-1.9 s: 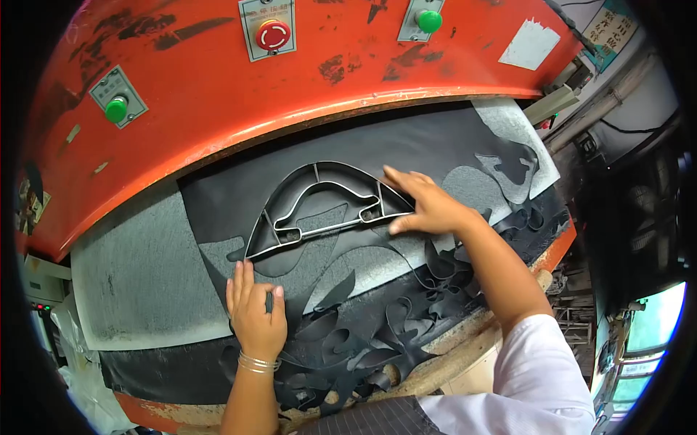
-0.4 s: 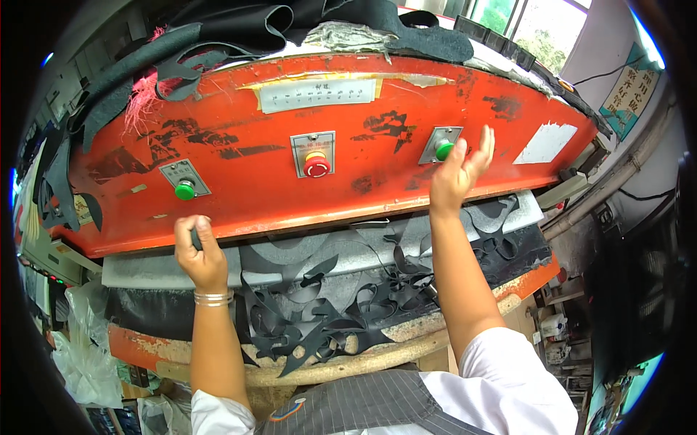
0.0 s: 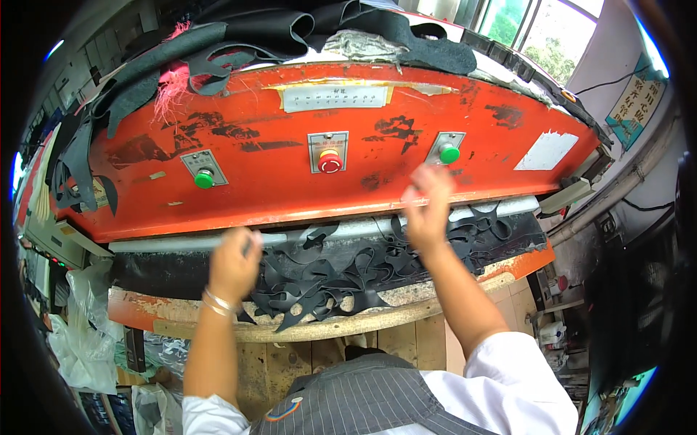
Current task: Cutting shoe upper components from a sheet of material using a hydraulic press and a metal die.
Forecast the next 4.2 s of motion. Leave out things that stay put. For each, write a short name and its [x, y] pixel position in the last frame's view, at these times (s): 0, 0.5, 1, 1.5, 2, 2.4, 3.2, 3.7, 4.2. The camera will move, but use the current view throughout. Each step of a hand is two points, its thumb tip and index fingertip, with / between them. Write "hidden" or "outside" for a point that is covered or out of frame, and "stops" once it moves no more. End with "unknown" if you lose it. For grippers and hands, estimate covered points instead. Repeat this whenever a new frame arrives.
large arched metal die: [375, 196] [375, 196] [375, 196] [350, 197] [343, 233] [380, 192] [385, 184] [387, 182] [393, 187]
sliding press table with cutting board: [327, 266] [321, 255] [324, 259] [350, 268] stops
small dark stick tool: [247, 248] [299, 311] [276, 202] [289, 215] [305, 233] [321, 249] [361, 217] [373, 216] [378, 213]
left hand: [260, 238]/[251, 245] [304, 310]/[296, 311] [286, 199]/[279, 201] [311, 218]/[311, 201] [323, 298]/[333, 290] [333, 236]/[329, 237] [369, 213]/[361, 216] [379, 211]/[371, 213] [385, 210]/[375, 211]
right hand: [408, 194]/[417, 174] [350, 321]/[343, 305] [326, 321]/[323, 305] [372, 225]/[348, 228] [350, 225]/[338, 229] [394, 227]/[387, 192] [409, 207]/[411, 172] [408, 207]/[418, 188] [416, 206]/[426, 185]

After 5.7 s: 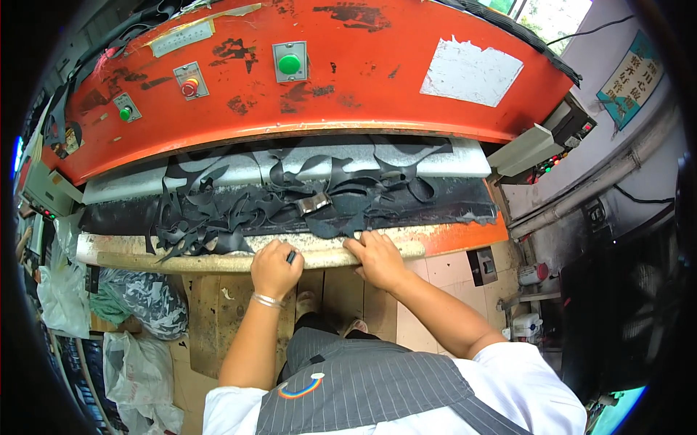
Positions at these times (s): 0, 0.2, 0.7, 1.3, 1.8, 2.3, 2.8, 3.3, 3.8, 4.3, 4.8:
large arched metal die: hidden hidden [297, 147] [341, 127] [330, 123] [323, 116] stops
small dark stick tool: [291, 257] [290, 265] [295, 193] [267, 181] [261, 144] [246, 143] [242, 142] [253, 145] hidden hidden hidden
left hand: [297, 254]/[293, 255] [299, 263]/[294, 263] [300, 185]/[294, 186] [277, 173]/[274, 177] [272, 145]/[268, 135] [257, 140]/[253, 137] [255, 140]/[250, 136] [265, 142]/[259, 140] [168, 109]/[178, 111] [143, 120]/[145, 134] [307, 264]/[294, 268]
right hand: [360, 269]/[348, 243] [371, 275]/[355, 257] [277, 161]/[278, 159] [369, 111]/[373, 110] [354, 115]/[357, 117] [359, 152]/[366, 123] [361, 146]/[369, 119] [368, 149]/[376, 123] [341, 109]/[358, 80] [309, 93]/[327, 88] [345, 289]/[347, 264]

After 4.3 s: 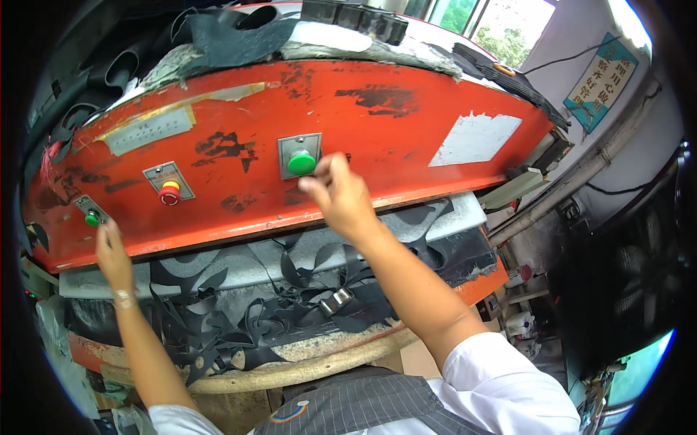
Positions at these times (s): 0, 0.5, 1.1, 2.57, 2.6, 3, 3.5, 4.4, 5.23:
large arched metal die: [311, 194] [311, 194] [311, 194] [350, 427] [348, 429] outside outside [319, 422] [424, 252]
sliding press table with cutting board: [283, 299] [298, 295] [308, 276] [285, 405] stops
left hand: [110, 222]/[116, 236] [331, 348]/[317, 353] [303, 351]/[296, 360] outside/[345, 409] outside/[346, 410] outside/[347, 427] outside outside outside
right hand: [304, 182]/[323, 172] [369, 358]/[365, 337] [349, 255]/[350, 232] [371, 401]/[354, 416] [374, 403]/[355, 415] [390, 425]/[360, 431] outside [351, 405]/[342, 397] [410, 265]/[387, 244]

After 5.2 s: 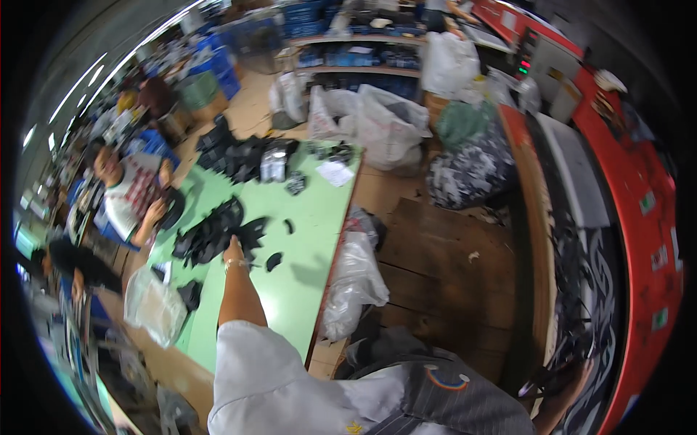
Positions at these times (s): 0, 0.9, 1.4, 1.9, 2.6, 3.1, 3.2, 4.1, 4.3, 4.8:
large arched metal die: [548, 381] [577, 348] [574, 345] [581, 337] [585, 328] [585, 327] [585, 327] [578, 339] [577, 347] [566, 354]
left hand: [212, 238]/[216, 250] [506, 292]/[520, 276] [494, 287]/[503, 271] [496, 288]/[507, 272] [568, 290]/[579, 274] [568, 308]/[588, 296] [568, 307]/[588, 294] [535, 319]/[545, 313] [514, 262]/[526, 248] [502, 279]/[514, 264]
right hand: [578, 353]/[579, 340] [554, 348]/[569, 338] [556, 332]/[571, 326] [563, 351]/[583, 352] [561, 355]/[577, 353] [565, 357]/[579, 355] [564, 357]/[578, 354] [566, 349]/[581, 346] [580, 343]/[584, 334] [570, 338]/[569, 338]

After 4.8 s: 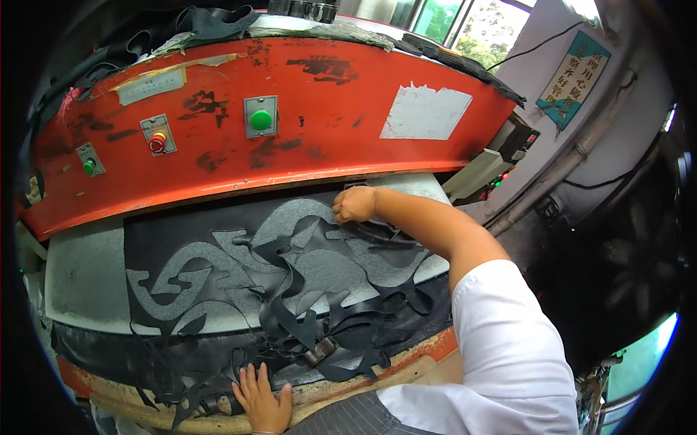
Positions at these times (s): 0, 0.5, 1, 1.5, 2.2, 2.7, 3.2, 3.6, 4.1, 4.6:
large arched metal die: [368, 221] [375, 228] [369, 223] [373, 214] [373, 186] hidden hidden hidden hidden hidden
small oval metal die: [319, 351] [319, 351] [319, 351] [319, 351] [319, 351] [319, 351] [319, 351] [319, 351] [335, 352] [322, 356]
left hand: [287, 388]/[260, 365] [295, 395]/[268, 368] [282, 400]/[253, 377] [273, 397]/[246, 379] [311, 395]/[285, 385] [360, 391]/[348, 380] outside [215, 420]/[212, 419] [263, 333]/[262, 327] [278, 277]/[271, 270]
right hand: [346, 219]/[344, 218] [392, 222]/[396, 224] [381, 211]/[384, 213] [374, 264]/[386, 233] [417, 228]/[418, 205] unknown

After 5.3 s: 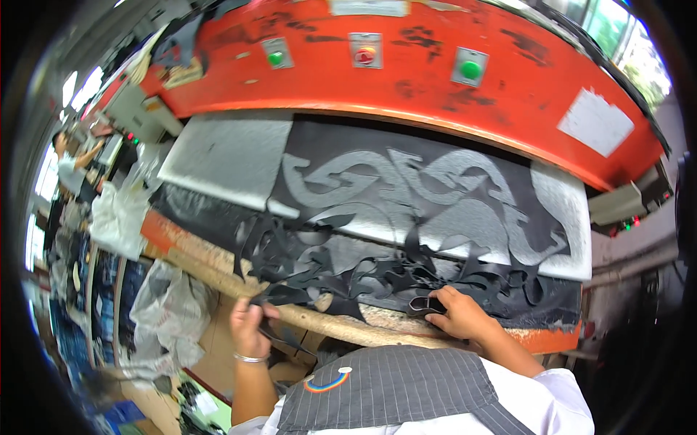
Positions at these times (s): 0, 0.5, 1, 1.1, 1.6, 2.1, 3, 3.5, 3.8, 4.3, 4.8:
small oval metal die: [426, 306] [435, 290] [408, 299] [383, 291] [394, 281] [407, 287] stops
medium lobed metal die with crossbars: hidden hidden hidden hidden outside outside [559, 184] [544, 202] [536, 200] stops
curved black leather strip: [283, 339] [302, 384] hidden hidden hidden hidden hidden hidden hidden hidden hidden
left hand: [255, 306]/[259, 305] [295, 381]/[299, 379] [218, 404]/[220, 399] [209, 355]/[210, 351] [337, 253]/[339, 248] [320, 277]/[322, 272] [308, 264]/[304, 261] [271, 263]/[267, 264] [264, 259]/[261, 262] [255, 260]/[253, 264] [254, 259]/[251, 262]
right hand: [430, 319]/[431, 298] [456, 260]/[436, 257] [434, 291]/[413, 274] [400, 294]/[392, 274] [396, 290]/[400, 270] [493, 138]/[498, 112] [532, 204]/[537, 216] [499, 234]/[533, 207] [496, 233]/[522, 204] [506, 239]/[532, 199] [502, 234]/[521, 208]

